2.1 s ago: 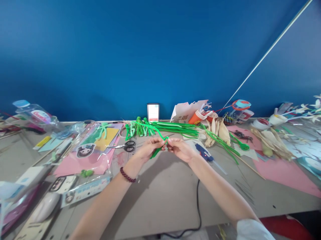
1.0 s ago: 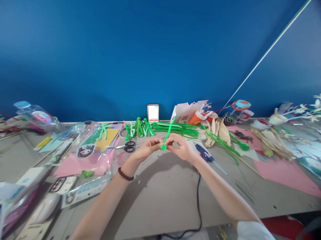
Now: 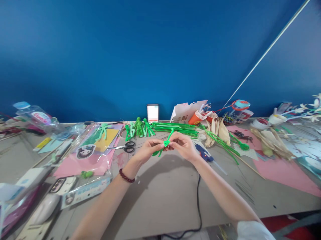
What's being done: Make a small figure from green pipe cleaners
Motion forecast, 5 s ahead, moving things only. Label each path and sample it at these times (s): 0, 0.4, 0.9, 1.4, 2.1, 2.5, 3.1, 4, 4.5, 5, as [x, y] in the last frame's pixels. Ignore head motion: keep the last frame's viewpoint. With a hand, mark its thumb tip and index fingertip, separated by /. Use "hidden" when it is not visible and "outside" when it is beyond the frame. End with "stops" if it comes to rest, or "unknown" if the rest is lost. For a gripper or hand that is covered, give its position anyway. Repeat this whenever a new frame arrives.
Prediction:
left hand: [165, 146]/[167, 149] [165, 144]/[164, 144] [164, 142]/[166, 141] [165, 145]/[165, 144] [164, 144]/[165, 146] [164, 144]/[165, 144] [164, 142]/[164, 142] [168, 143]/[166, 144] stops

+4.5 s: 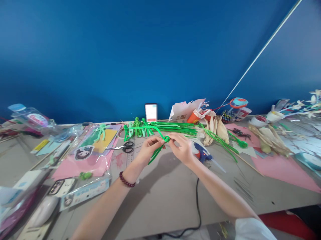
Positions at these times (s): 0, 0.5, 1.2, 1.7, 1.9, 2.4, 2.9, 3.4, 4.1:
right hand: [171, 139]/[166, 138] [167, 139]/[166, 138] [167, 141]/[170, 145] [172, 135]/[172, 137] [170, 135]/[170, 140] [168, 145]/[168, 146] [168, 140]/[170, 144] [168, 140]/[169, 143] [167, 137]/[168, 141]

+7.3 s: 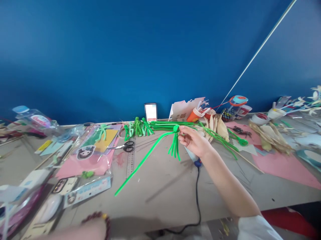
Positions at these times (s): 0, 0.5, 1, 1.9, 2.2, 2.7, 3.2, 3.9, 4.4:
green pipe cleaner figure with long strand: [176, 131] [170, 134] [169, 136] [162, 137] stops
right hand: [180, 129]/[181, 130] [174, 134]/[175, 134] [174, 135]/[174, 136] [166, 138]/[169, 141] [166, 137]/[170, 141] [166, 139]/[168, 141] [168, 137]/[167, 138] [167, 137]/[165, 137] [165, 139]/[167, 140]

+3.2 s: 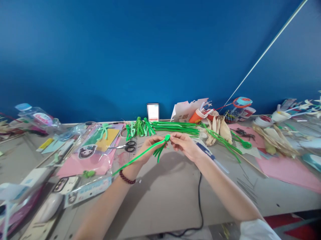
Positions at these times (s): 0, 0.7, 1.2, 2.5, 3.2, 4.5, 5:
green pipe cleaner figure with long strand: [167, 138] [165, 136] [166, 137] [167, 139] [167, 139] [167, 138] [160, 132]
left hand: [165, 142]/[166, 142] [165, 140]/[165, 143] [165, 142]/[165, 146] [166, 142]/[165, 144] [164, 142]/[166, 144] [167, 143]/[167, 148] [160, 136]/[160, 139]

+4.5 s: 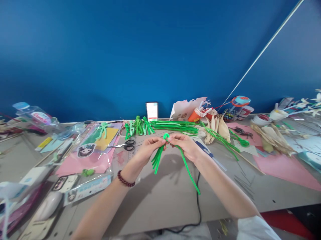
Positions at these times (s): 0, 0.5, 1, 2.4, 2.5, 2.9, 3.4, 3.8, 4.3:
green pipe cleaner figure with long strand: [166, 137] [159, 130] [159, 131] [166, 136] [166, 135] [165, 136] [166, 136] [167, 138] [165, 136]
left hand: [166, 141]/[166, 146] [158, 134]/[158, 137] [159, 135]/[157, 137] [164, 140]/[162, 141] [164, 139]/[162, 140] [165, 139]/[163, 140] [164, 138]/[163, 140] [166, 142]/[169, 145] [165, 139]/[166, 140]
right hand: [168, 140]/[168, 142] [171, 134]/[170, 133] [168, 138]/[165, 135] [171, 136]/[170, 138] [170, 136]/[170, 138] [169, 136]/[168, 139] [169, 136]/[170, 139] [171, 136]/[170, 139] [167, 136]/[168, 138]

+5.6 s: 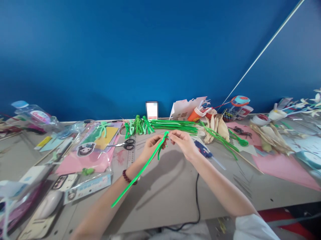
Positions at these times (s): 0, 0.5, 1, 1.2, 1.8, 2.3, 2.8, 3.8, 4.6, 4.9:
left hand: [165, 140]/[167, 141] [163, 139]/[163, 137] [161, 140]/[163, 139] [162, 141]/[164, 139] [160, 139]/[163, 139] [163, 140]/[163, 139] [161, 138]/[163, 139] [162, 141]/[165, 142] [163, 140]/[163, 139] [163, 138]/[161, 136]

